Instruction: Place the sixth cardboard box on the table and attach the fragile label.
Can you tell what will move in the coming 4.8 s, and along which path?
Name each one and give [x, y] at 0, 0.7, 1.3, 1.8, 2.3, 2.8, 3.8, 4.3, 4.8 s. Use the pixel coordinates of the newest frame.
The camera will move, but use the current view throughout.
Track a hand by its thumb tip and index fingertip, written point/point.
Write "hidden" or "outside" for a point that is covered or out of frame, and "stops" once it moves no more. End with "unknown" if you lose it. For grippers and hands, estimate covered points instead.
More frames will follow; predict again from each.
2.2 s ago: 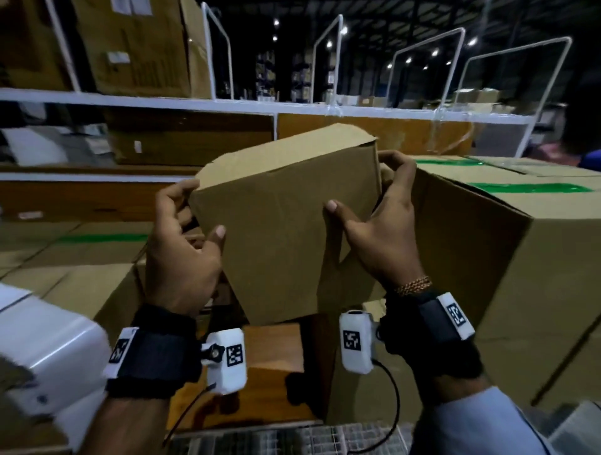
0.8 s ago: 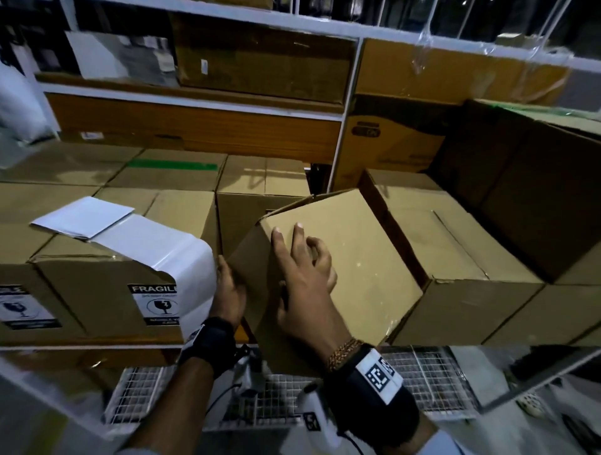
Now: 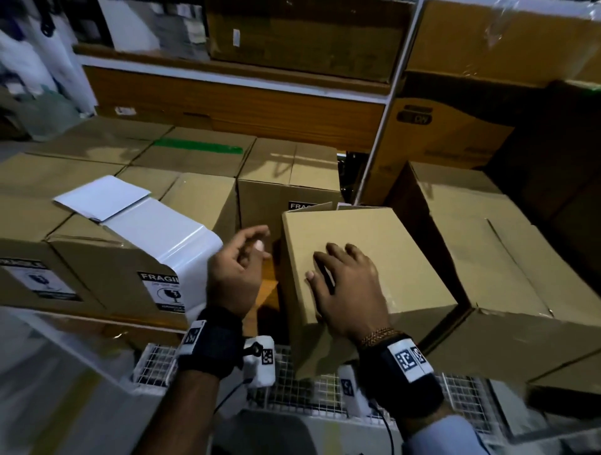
white label backing strip: [160, 233] [160, 233] [136, 213] [132, 207] [131, 208] [146, 212] [191, 227] [192, 225] [208, 229]
black and white fragile label: hidden hidden hidden hidden [81, 192] [98, 199] [98, 201] [88, 196] [60, 189]
left hand: [256, 242]/[263, 227] [133, 246]/[106, 244] [119, 205]/[108, 197] [117, 205]/[108, 193] outside/[3, 145] [57, 183]/[61, 168] [50, 195]/[76, 183] [47, 193]/[76, 184] [43, 201]/[66, 200]
right hand: [311, 270]/[317, 250] [229, 256]/[232, 244] [140, 245]/[138, 227] [122, 227]/[136, 224] [115, 216]/[150, 221] [128, 217]/[143, 198] [129, 191]/[129, 195] [123, 182]/[122, 188] [99, 173]/[97, 173]

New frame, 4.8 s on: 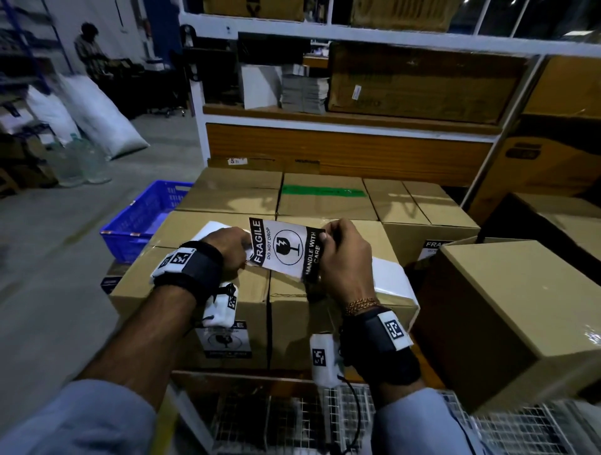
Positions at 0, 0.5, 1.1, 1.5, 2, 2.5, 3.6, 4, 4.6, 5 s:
small brown cardboard box: [512, 319] [512, 319] [512, 319] [499, 322] [481, 328] [494, 316] [513, 304] [483, 304] [461, 301] [462, 299]
white label backing strip: [380, 275] [277, 263] [354, 266] stops
black and white fragile label: [286, 249] [314, 238] [458, 217] outside [583, 279] outside outside outside outside outside
left hand: [238, 258]/[251, 255] [241, 248]/[258, 244] [407, 203]/[398, 187] [506, 258]/[470, 228] [496, 262]/[452, 244] [522, 272]/[487, 248] outside [543, 330]/[555, 282] [538, 334]/[552, 295] [539, 326]/[552, 292]
right hand: [327, 231]/[323, 231] [361, 224]/[364, 223] [511, 224]/[520, 224] outside outside outside outside outside outside outside

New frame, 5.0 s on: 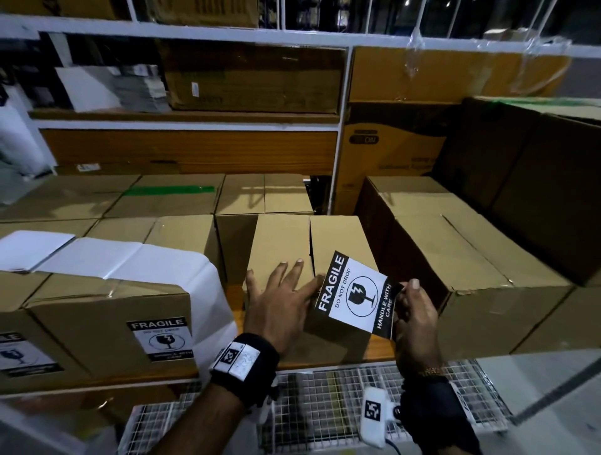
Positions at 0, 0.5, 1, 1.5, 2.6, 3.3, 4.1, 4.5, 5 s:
small brown cardboard box: [310, 281] [312, 285] [310, 286] [320, 308] [333, 300] [330, 311] stops
black and white fragile label: [361, 296] [365, 291] [363, 294] [351, 257] [368, 278] [370, 260] [340, 259] [335, 260] [340, 264]
left hand: [312, 296]/[320, 264] [283, 280]/[279, 260] [276, 279]/[248, 269] [255, 261]/[236, 248] [280, 266]/[263, 264] [284, 283]/[283, 261] [304, 251]/[303, 240] [302, 244]/[303, 235] [307, 248]/[309, 236]
right hand: [416, 279]/[393, 289] [403, 282]/[399, 285] [409, 283]/[399, 285] [422, 248]/[405, 244] [420, 273]/[413, 270] [408, 271]/[420, 267] [362, 271]/[381, 271] [361, 275]/[375, 273] [377, 268]/[378, 275]

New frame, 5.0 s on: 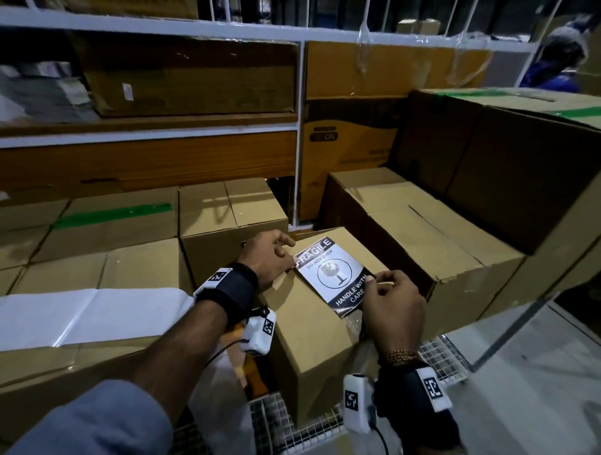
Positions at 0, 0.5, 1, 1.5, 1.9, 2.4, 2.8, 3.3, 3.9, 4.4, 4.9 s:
black and white fragile label: [333, 274] [361, 260] [367, 260] [368, 265] [369, 268] [370, 270] [372, 274] [372, 272] [371, 268] [370, 265] [359, 266]
left hand: [294, 262]/[294, 248] [316, 246]/[317, 230] [319, 251]/[319, 236] [320, 250]/[321, 238] [320, 252]/[321, 240] [318, 249]/[318, 237] [336, 264]/[343, 245] [358, 295]/[345, 242] [356, 311]/[345, 241] stops
right hand: [373, 274]/[375, 280] [392, 268]/[394, 274] [394, 271]/[399, 274] [390, 276]/[401, 276] [389, 279]/[401, 279] [386, 278]/[406, 275] [384, 279]/[389, 275] [374, 292]/[380, 292] [371, 315]/[371, 307] [375, 308]/[368, 297] [399, 296]/[395, 287]

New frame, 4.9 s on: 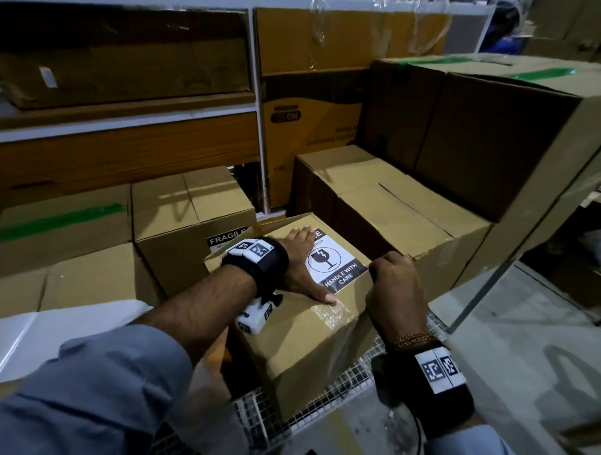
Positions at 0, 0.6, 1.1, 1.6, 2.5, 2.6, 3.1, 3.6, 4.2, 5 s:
left hand: [332, 299]/[312, 226] [334, 292]/[289, 242] [318, 289]/[298, 236] [313, 290]/[286, 240] [307, 302]/[288, 239] stops
right hand: [373, 279]/[369, 270] [348, 278]/[354, 265] [345, 282]/[355, 273] [325, 273]/[319, 248] [317, 286]/[307, 279] [310, 277]/[299, 268] [322, 290]/[319, 291] [303, 276]/[294, 260] [326, 282]/[318, 261] [341, 278]/[342, 254]

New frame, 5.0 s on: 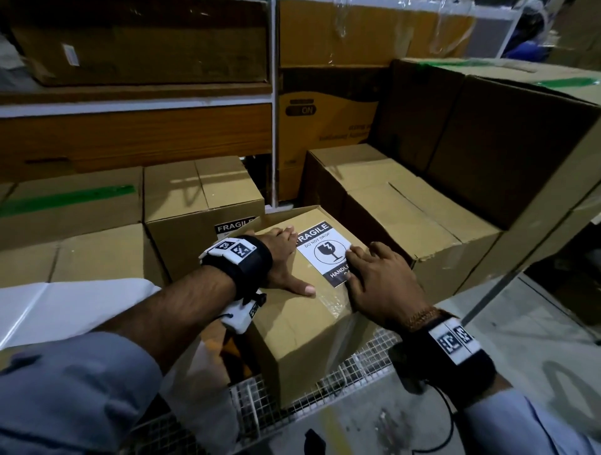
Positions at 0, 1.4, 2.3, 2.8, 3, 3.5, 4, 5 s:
right hand: [347, 273]/[348, 250] [354, 280]/[365, 269] [329, 256]/[326, 235] [320, 271]/[312, 245] [321, 280]/[321, 252] [339, 290]/[321, 267] [371, 273]/[355, 261] [327, 240]/[320, 222]

